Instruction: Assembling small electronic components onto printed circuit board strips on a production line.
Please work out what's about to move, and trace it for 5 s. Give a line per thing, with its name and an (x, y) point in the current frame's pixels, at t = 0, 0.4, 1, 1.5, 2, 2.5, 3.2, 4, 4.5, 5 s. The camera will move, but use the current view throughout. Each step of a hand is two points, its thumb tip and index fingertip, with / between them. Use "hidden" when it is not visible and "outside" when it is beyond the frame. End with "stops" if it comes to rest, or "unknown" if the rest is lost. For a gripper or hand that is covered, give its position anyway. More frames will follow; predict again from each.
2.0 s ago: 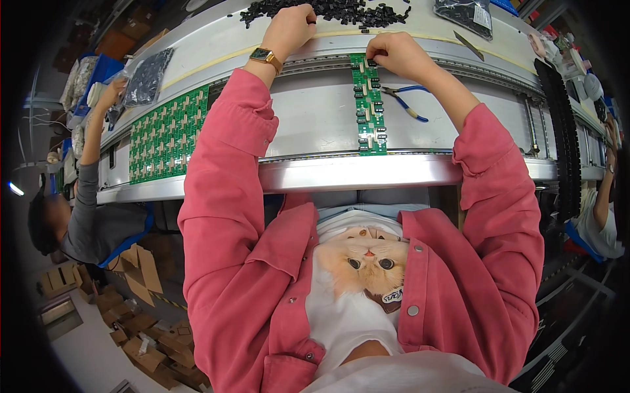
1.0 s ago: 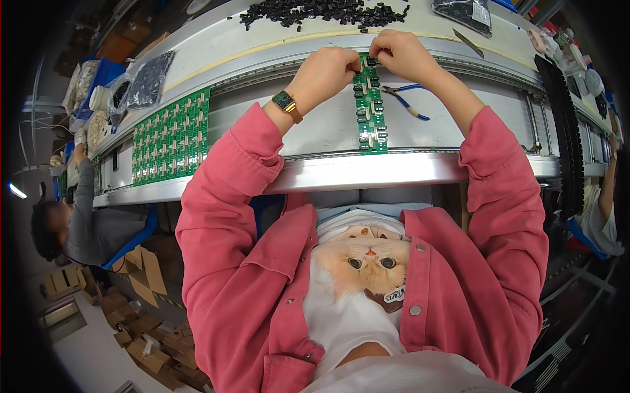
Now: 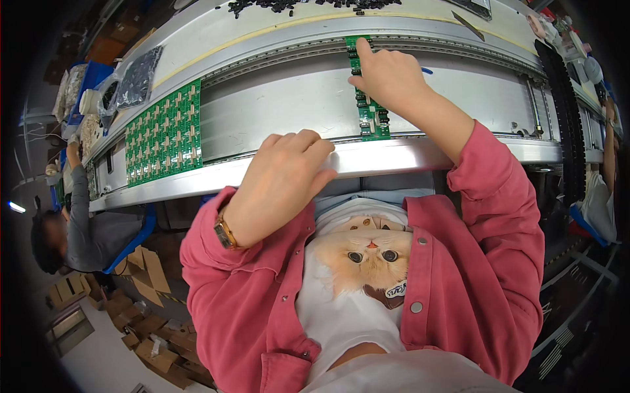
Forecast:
green circuit board strip: (368, 96) (365, 105) (431, 78) (565, 121) (562, 123) (566, 122) (573, 121) stops
green circuit board strip: (190, 126) (190, 126) (190, 126) (190, 126) (190, 126) (190, 126) (190, 126) (242, 99) (368, 86) (368, 87)
left hand: (325, 161)/(326, 145) (310, 143)/(307, 132) (305, 141)/(302, 135) (300, 140)/(299, 137) (299, 140)/(299, 138) (305, 142)/(305, 134) (309, 156)/(307, 150) (319, 168)/(320, 162) outside outside
right hand: (365, 72)/(370, 51) (354, 78)/(365, 50) (423, 53)/(448, 31) (572, 100)/(577, 115) (569, 107)/(575, 123) (535, 45)/(546, 40) (209, 119)/(215, 123) (258, 86)/(260, 93) (379, 79)/(381, 87) unknown

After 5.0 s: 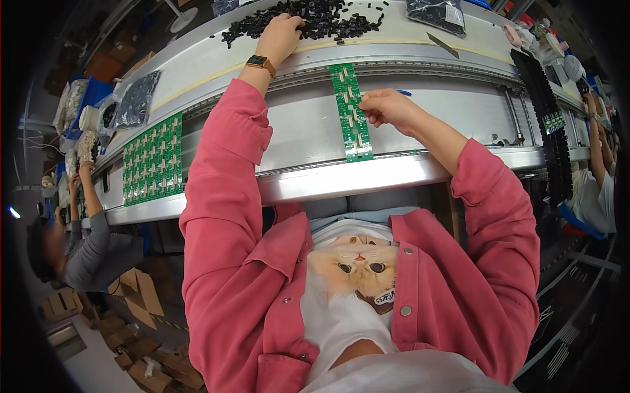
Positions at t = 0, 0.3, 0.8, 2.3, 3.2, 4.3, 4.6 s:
small black capacitor: hidden hidden hidden (326, 150) hidden (340, 147) (346, 149)
left hand: (298, 29)/(303, 24) (296, 33)/(298, 30) (274, 44)/(274, 42) (321, 158)/(331, 146) unknown

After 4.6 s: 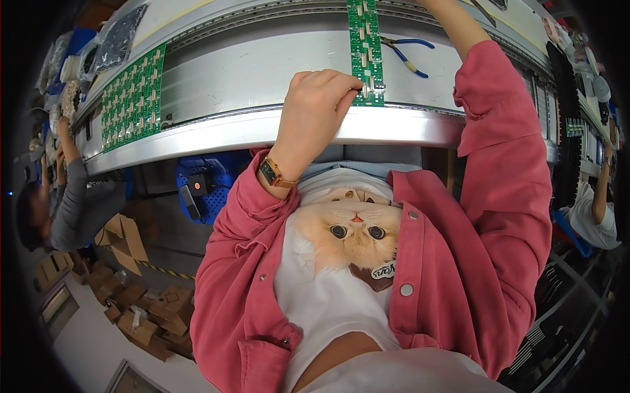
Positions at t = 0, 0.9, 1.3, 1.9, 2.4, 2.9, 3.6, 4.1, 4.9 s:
small black capacitor: hidden hidden hidden (402, 53) (387, 63) (379, 73) (377, 79) stops
small black capacitor: hidden hidden hidden hidden hidden hidden hidden (367, 50) (366, 88)
left hand: (352, 94)/(356, 86) (349, 94)/(357, 88) (349, 94)/(355, 87) outside outside outside outside (357, 55)/(361, 48) (347, 95)/(352, 92)
right hand: outside outside outside (405, 55)/(395, 48) (393, 70)/(385, 53) (392, 77)/(383, 68) (405, 76)/(392, 71) outside outside

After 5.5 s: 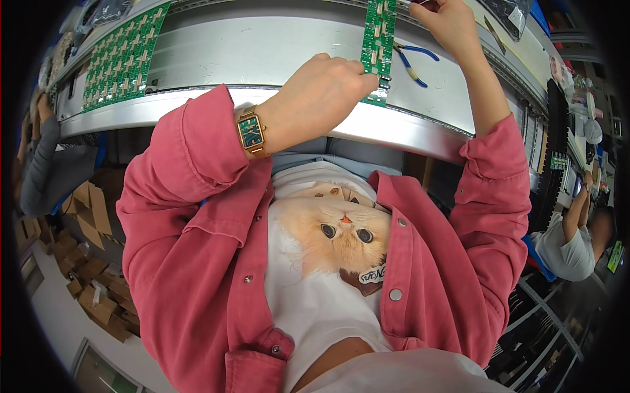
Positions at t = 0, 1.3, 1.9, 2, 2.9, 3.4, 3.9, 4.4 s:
small black capacitor: (415, 3) (386, 55) stops
small black capacitor: hidden hidden hidden (378, 5) (372, 53) (371, 53) (371, 52) (363, 55)
small black capacitor: hidden hidden hidden hidden outside outside outside (401, 17)
left hand: (354, 90)/(359, 87) outside outside (369, 7)/(376, 5) (362, 49)/(361, 50) (364, 48)/(361, 50) (362, 48)/(362, 48) outside
right hand: (423, 16)/(418, 13) (400, 58)/(391, 52) (421, 20)/(415, 13) (429, 5)/outside outside outside (415, 1)/outside (409, 28)/(400, 18)

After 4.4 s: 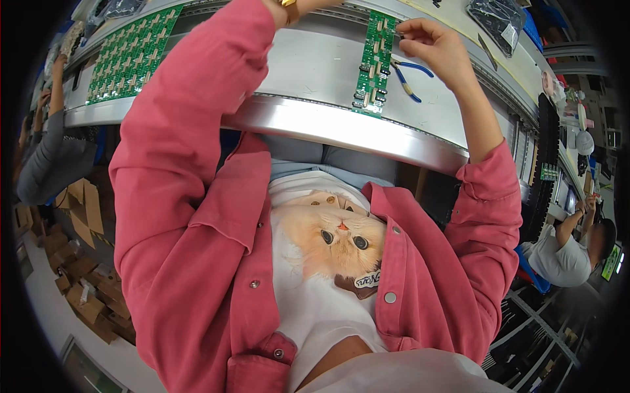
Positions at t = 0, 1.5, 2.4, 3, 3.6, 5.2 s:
small black capacitor: (401, 36) (387, 66) stops
small black capacitor: hidden (374, 26) (372, 73) (371, 73) (366, 68) (366, 68)
left hand: outside (369, 31)/(377, 30) (360, 70)/(363, 70) (359, 69)/(362, 67) outside outside
right hand: (407, 47)/(400, 37) (415, 15)/(410, 7) outside outside (405, 49)/(395, 39) (401, 51)/(392, 49)

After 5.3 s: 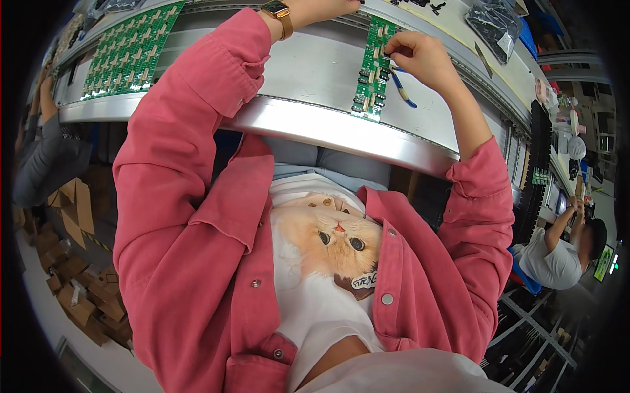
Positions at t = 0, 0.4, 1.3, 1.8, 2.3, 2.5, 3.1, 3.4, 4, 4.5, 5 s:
small black capacitor: (361, 2) (372, 25) (371, 46) (368, 50) (368, 50) (368, 50) (368, 50) (368, 50) (368, 50) hidden hidden
small black capacitor: hidden hidden hidden (401, 21) (396, 32) (395, 35) (393, 37) (390, 44) stops
small black capacitor: hidden hidden hidden hidden hidden hidden hidden hidden hidden (373, 39) (369, 51)
left hand: (353, 2)/outside (365, 29)/(366, 27) (360, 44)/(361, 43) (342, 7)/(339, 6) outside outside outside outside outside (368, 44)/(370, 43) (362, 52)/(364, 50)
right hand: (398, 56)/(389, 53) (402, 16)/(394, 9) (405, 13)/(397, 6) (400, 20)/(395, 13) unknown

